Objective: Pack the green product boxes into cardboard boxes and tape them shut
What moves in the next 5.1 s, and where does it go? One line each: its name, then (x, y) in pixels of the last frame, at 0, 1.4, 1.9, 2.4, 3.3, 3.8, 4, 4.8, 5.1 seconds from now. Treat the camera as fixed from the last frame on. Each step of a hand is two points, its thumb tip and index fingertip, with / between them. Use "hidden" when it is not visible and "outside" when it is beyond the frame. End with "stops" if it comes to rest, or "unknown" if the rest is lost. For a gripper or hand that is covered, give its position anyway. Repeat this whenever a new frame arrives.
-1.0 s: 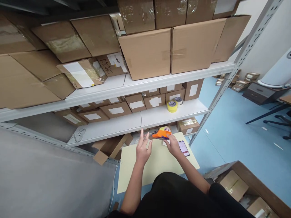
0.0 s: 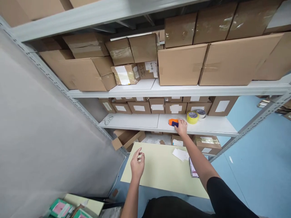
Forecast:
green product box: hidden outside outside outside (94, 180) (142, 153) (147, 151) (147, 154) (147, 155)
left hand: (142, 153)/(142, 148) outside outside outside (93, 198)/(90, 183) (142, 158)/(138, 149) (147, 158)/(144, 148) (149, 159)/(150, 151) (147, 160)/(150, 153)
right hand: (176, 125)/(177, 119) outside outside outside (101, 187)/(102, 174) (146, 160)/(147, 149) (149, 157)/(150, 149) (150, 162)/(154, 151) (149, 165)/(151, 156)

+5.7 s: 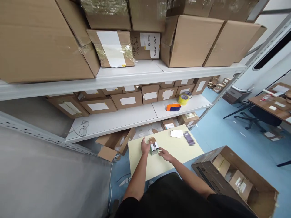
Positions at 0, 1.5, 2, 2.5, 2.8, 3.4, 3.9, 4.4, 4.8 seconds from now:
green product box: (154, 148) (153, 146) (153, 149) (154, 149) (158, 153) stops
pink tumbler: hidden hidden (154, 147) (158, 140) (160, 141) (154, 140) (155, 136) (158, 137) (160, 134)
left hand: (151, 141)/(147, 137) (156, 152)/(154, 142) (155, 153)/(154, 143) (157, 153)/(149, 140) (154, 149)/(150, 141) (156, 136)/(150, 127) (158, 130)/(147, 119) (159, 131)/(147, 118) (161, 131)/(154, 124)
right hand: (157, 154)/(157, 147) (154, 150)/(155, 144) (154, 149)/(155, 143) (161, 140)/(161, 130) (161, 140)/(161, 132) (157, 145)/(158, 129) (156, 145)/(161, 127) (158, 145)/(162, 127) (156, 146)/(163, 129)

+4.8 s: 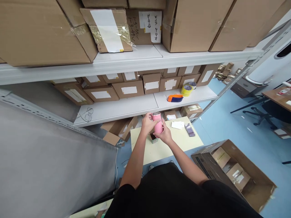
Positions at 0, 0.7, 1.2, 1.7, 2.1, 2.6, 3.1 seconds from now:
green product box: (153, 138) (154, 138) (153, 136) (152, 137) (153, 138) (152, 137) (138, 132)
pink tumbler: (158, 124) (153, 132) (154, 136) hidden hidden hidden hidden
left hand: (159, 121)/(153, 114) (154, 133)/(150, 126) (154, 138)/(151, 133) (153, 138)/(151, 132) (153, 140)/(154, 136) (152, 138)/(149, 133) (137, 133)/(133, 128)
right hand: (154, 134)/(162, 119) (159, 134)/(159, 136) (159, 134)/(159, 136) (157, 139)/(155, 138) (157, 136)/(157, 137) (155, 137)/(155, 136) (139, 133)/(140, 130)

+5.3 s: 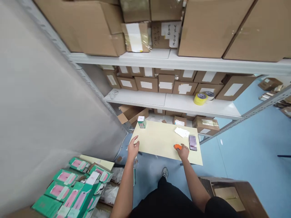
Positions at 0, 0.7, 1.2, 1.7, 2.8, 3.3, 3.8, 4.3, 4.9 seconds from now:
small brown cardboard shipping box: hidden outside outside outside outside outside (142, 167) (145, 142) (156, 137)
left hand: (138, 141)/(138, 136) outside outside outside unknown
right hand: (177, 147)/(178, 143) (72, 216)/(75, 197) outside outside outside outside/(126, 204) (162, 180)/(160, 162) (156, 153)/(159, 143) (162, 148)/(161, 143)

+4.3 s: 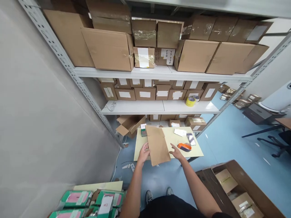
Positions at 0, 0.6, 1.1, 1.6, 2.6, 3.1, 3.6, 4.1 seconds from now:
small brown cardboard shipping box: (157, 145) (165, 139) (165, 135) (163, 136) (164, 137) (164, 138) (163, 139) (162, 138)
left hand: (151, 150)/(149, 143) (161, 133)/(154, 131) (157, 130)/(152, 127) (160, 134)/(154, 130) (159, 138)/(154, 130) (159, 138)/(157, 133) (160, 137)/(156, 135) (156, 135)/(154, 134)
right hand: (170, 153)/(169, 144) (173, 147)/(171, 143) (173, 139)/(177, 133) (170, 135)/(173, 131) (172, 139)/(172, 135) (172, 140)/(172, 136) (172, 141)/(171, 136) (171, 139)/(170, 134)

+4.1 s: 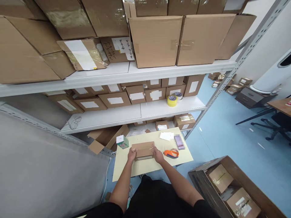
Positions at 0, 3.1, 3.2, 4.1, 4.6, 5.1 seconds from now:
orange and blue tape dispenser: (171, 153) (151, 148) (151, 148) (148, 149) (147, 149) (143, 149)
right hand: (153, 151)/(152, 144) (149, 150)/(149, 147) (150, 150)/(150, 147) (148, 150)/(147, 147) (147, 149)/(150, 149) (142, 149)/(146, 148)

